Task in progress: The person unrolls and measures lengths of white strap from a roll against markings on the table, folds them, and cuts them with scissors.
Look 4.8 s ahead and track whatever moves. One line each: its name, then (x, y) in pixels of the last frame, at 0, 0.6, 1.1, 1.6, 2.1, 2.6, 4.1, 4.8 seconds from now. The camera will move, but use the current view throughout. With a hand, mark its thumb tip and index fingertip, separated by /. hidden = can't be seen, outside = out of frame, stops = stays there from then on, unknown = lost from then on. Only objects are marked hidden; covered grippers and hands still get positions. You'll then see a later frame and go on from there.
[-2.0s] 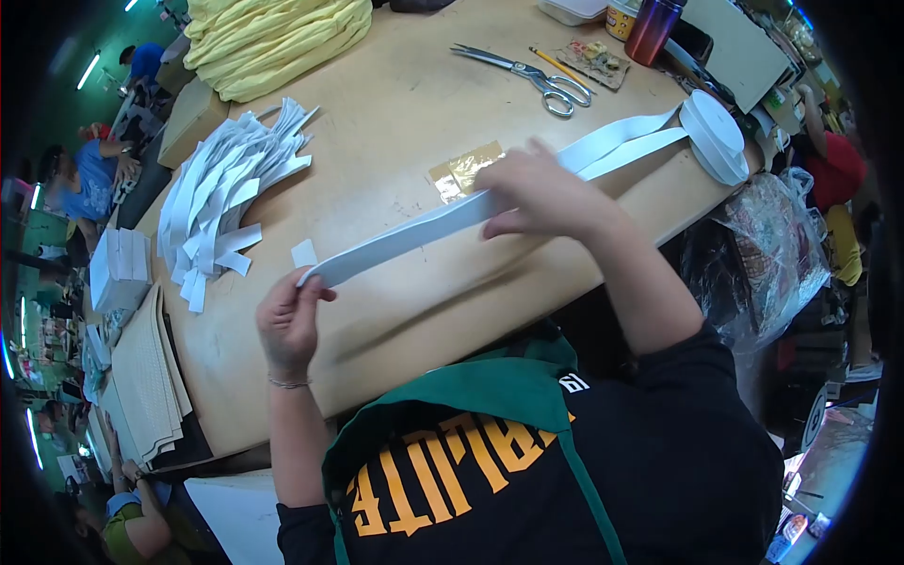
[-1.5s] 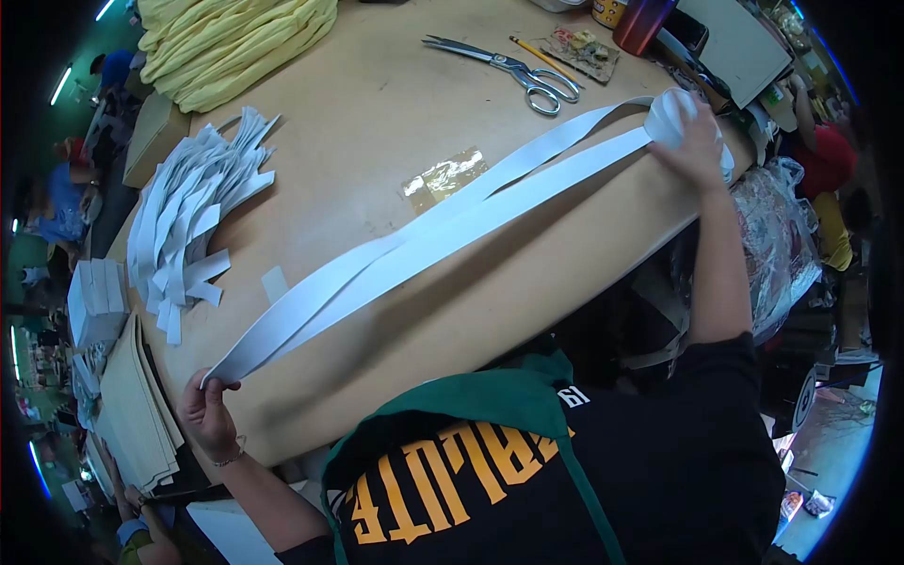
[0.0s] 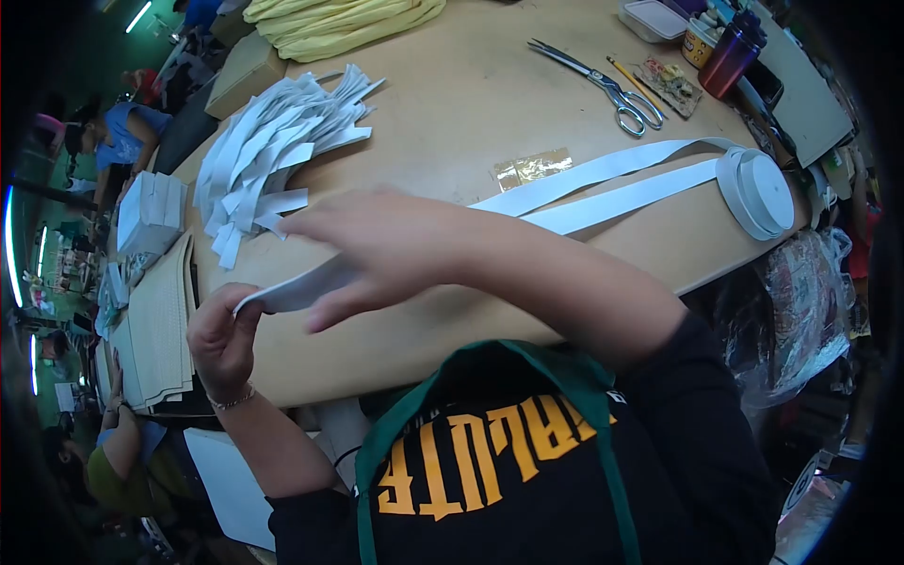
long white strap: (525, 209) (483, 219) (540, 220) (563, 213) (549, 218) (536, 229) (484, 201) (465, 191)
roll of white strap: (757, 194) (757, 194) (763, 192) (772, 174) (767, 182) stops
left hand: (255, 300)/(259, 295) (295, 253)/(303, 247) (320, 256)/(326, 252) (401, 240)/(409, 239) (401, 256)/(411, 255) (404, 259)/(414, 239) (344, 227)/(359, 234) (379, 216)/(391, 230)
right hand: (322, 329)/(293, 238) (636, 234)/(629, 196) (711, 212)/(708, 192) (746, 199)/(748, 185) (403, 265)/(412, 244) (408, 236)/(421, 238) (517, 209)/(538, 193) (439, 211)/(439, 175)

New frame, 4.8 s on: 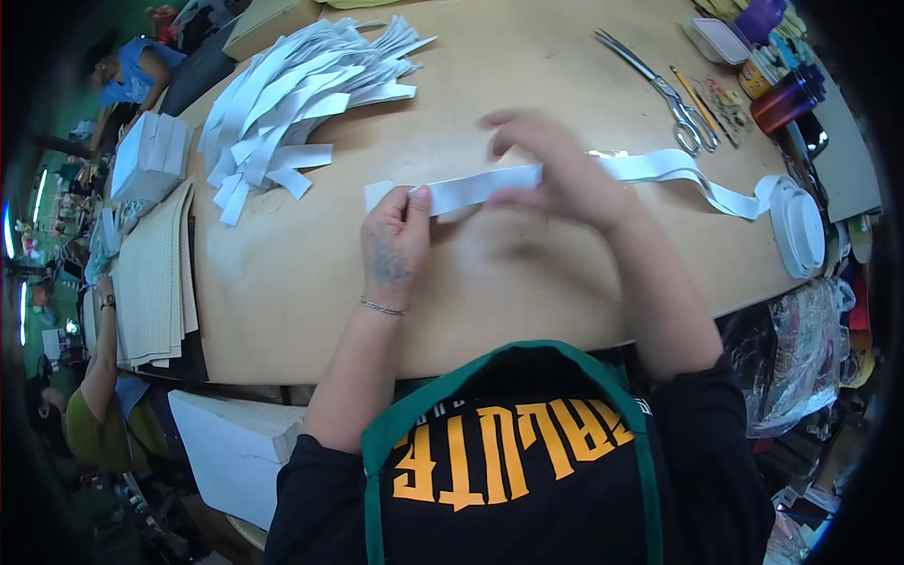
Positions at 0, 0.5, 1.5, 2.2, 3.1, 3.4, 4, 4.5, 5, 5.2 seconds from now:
long white strap: (523, 178) (554, 173) (525, 177) (502, 177) (497, 175) (501, 175) (503, 175) (537, 171) stops
left hand: (422, 189)/(431, 206) (414, 202)/(428, 206) (377, 217)/(370, 207) (380, 220)/(380, 206) (383, 216)/(385, 205) (382, 218)/(385, 209) (382, 216)/(384, 207) (400, 224)/(404, 201) (410, 213)/(429, 194) (411, 213)/(433, 192)
right hand: (497, 197)/(506, 157) (440, 213)/(438, 192) (420, 208)/(412, 202) (424, 209)/(406, 199) (419, 208)/(403, 194) (420, 206)/(406, 191) (415, 206)/(398, 195) (419, 208)/(403, 192) (550, 192)/(558, 171) (560, 184)/(561, 162)

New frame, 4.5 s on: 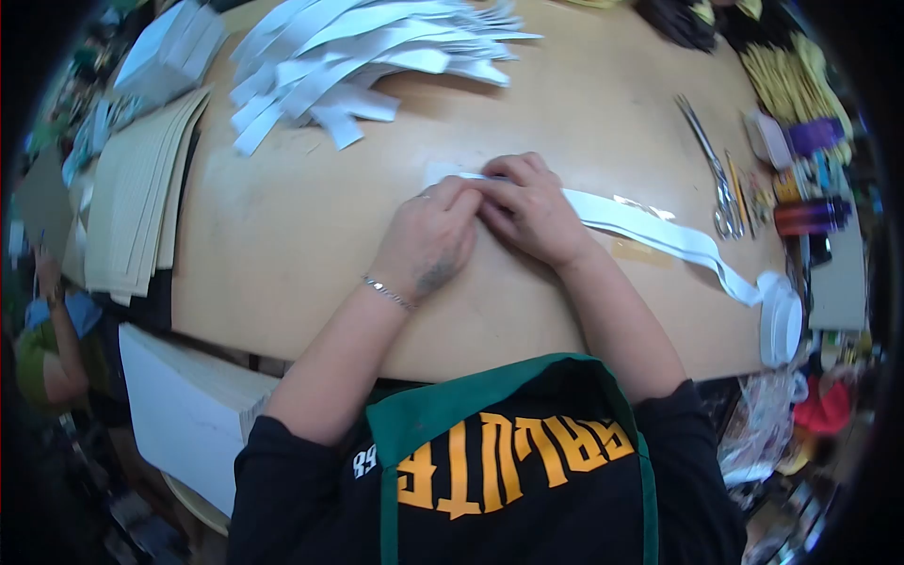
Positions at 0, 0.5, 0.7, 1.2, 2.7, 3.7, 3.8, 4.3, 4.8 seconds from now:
long white strap: (621, 219) (628, 231) (628, 229) (649, 240) (653, 223) (687, 234) (688, 233) (686, 233) (671, 230)
left hand: (464, 219)/(479, 197) (479, 211)/(503, 198) (480, 211)/(506, 197) (480, 213)/(508, 199) (460, 219)/(494, 204) (484, 207)/(501, 198) (493, 204)/(505, 195) (584, 195)/(581, 147) (585, 195)/(579, 147)
right hand: (485, 207)/(475, 185) (610, 234)/(618, 215) (623, 231)/(625, 209) (654, 258)/(659, 229) (551, 224)/(546, 208) (601, 241)/(602, 226) (599, 243)/(601, 228) (599, 242)/(602, 218) (724, 219)/(727, 213)

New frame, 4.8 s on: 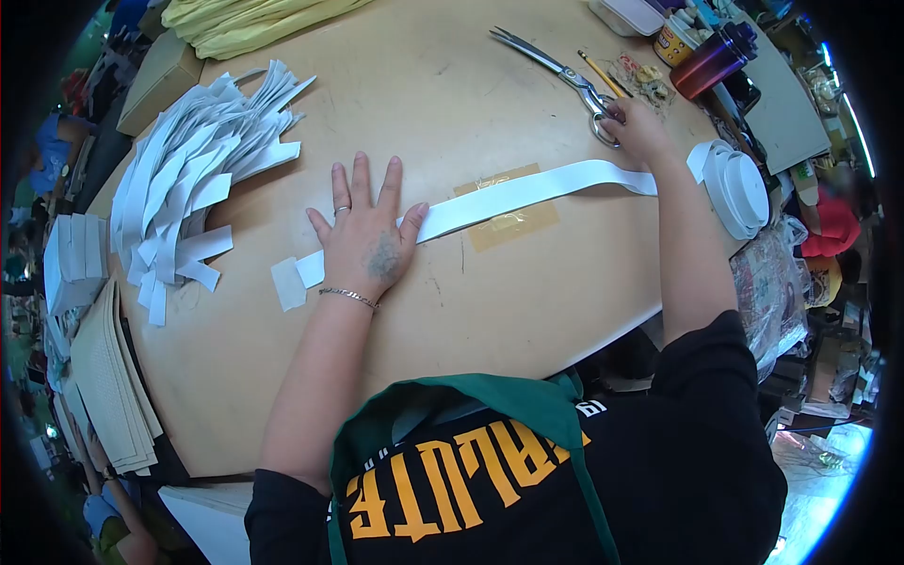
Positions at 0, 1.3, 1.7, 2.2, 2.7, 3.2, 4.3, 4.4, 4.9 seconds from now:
long white strap: (516, 194) hidden hidden (505, 195) (545, 185) (588, 176) (596, 173) (595, 174) (593, 182)
silver scissors: (572, 78) (534, 324) (525, 306) (520, 299) (526, 299) (629, 167) (541, 76) stops
right hand: (608, 124)/(610, 115) (549, 374)/(551, 393) (531, 355)/(538, 379) (522, 354)/(535, 375) (518, 354)/(538, 375) (616, 221)/(629, 226) (484, 221)/(474, 190) (476, 226)/(470, 195) (469, 227)/(466, 205)

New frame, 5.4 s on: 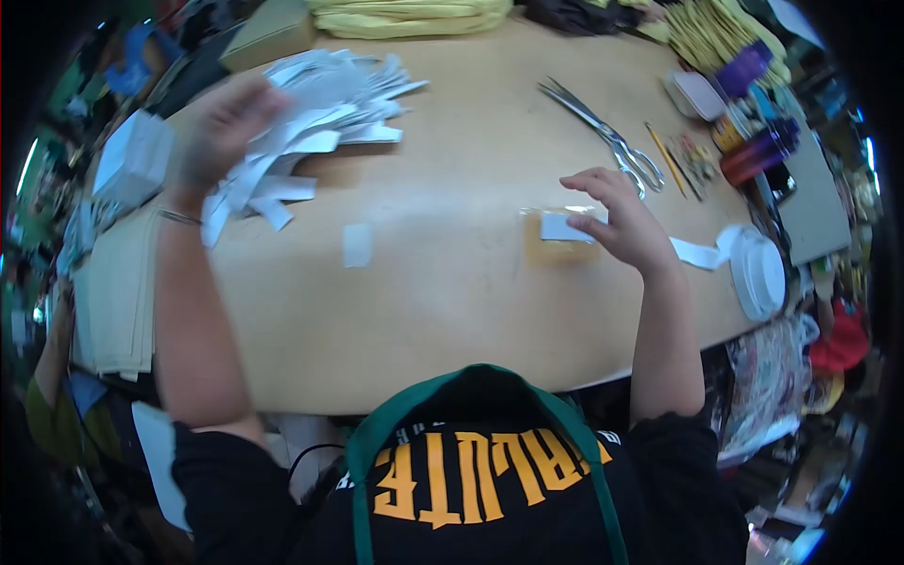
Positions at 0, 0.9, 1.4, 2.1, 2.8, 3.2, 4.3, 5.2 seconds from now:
long white strap: (582, 227) (656, 238) (554, 252) (524, 255) (514, 271) (487, 253) (467, 319) (485, 313)
roll of white strap: (759, 274) (759, 274) (737, 276) (760, 261) (740, 267) (758, 257) (748, 258) (748, 258)
short white strap piece: (268, 120) (272, 77) stops
left hand: (281, 100)/(280, 106) (547, 228)/(537, 224) (328, 242)/(320, 249) (361, 268)/(355, 269) (188, 276)/(190, 280) (230, 286)/(228, 297) (339, 286)/(341, 270) (322, 267)/(319, 258)
right hand: (570, 226)/(565, 189) (570, 248)/(580, 229) (639, 269)/(661, 257) (688, 256)/(700, 230) (700, 277)/(695, 250) (724, 250)/(721, 227) (368, 292)/(372, 291) (370, 304)/(374, 293)

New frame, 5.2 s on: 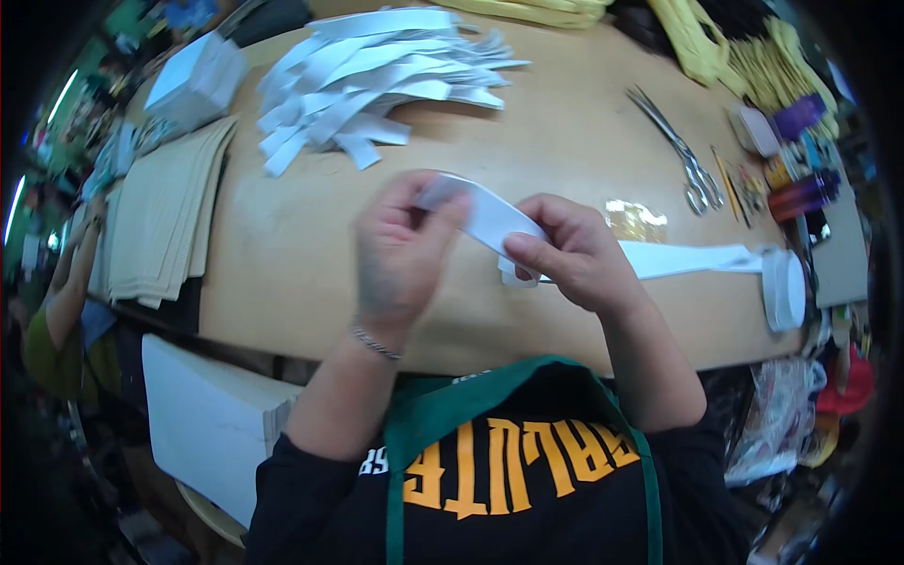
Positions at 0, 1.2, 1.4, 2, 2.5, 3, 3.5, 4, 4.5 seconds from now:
long white strap: (643, 260) (588, 202) (626, 209) (627, 232) (620, 226) (618, 224) (615, 212) (603, 210) (601, 208)
left hand: (461, 195)/(456, 186) (350, 78)/(342, 69) (367, 122)/(359, 114) (498, 202)/(491, 199) (487, 195)/(472, 177) (488, 195)/(474, 176) (443, 207)/(442, 199) (461, 215)/(462, 207) (459, 214)/(457, 192)
right hand: (505, 243)/(499, 237) (674, 321)/(655, 260) (755, 316)/(749, 296) (636, 205)/(639, 176) (507, 222)/(507, 201) (498, 218)/(495, 197) (494, 210)/(489, 201) (494, 213)/(481, 199) (494, 212)/(480, 198)

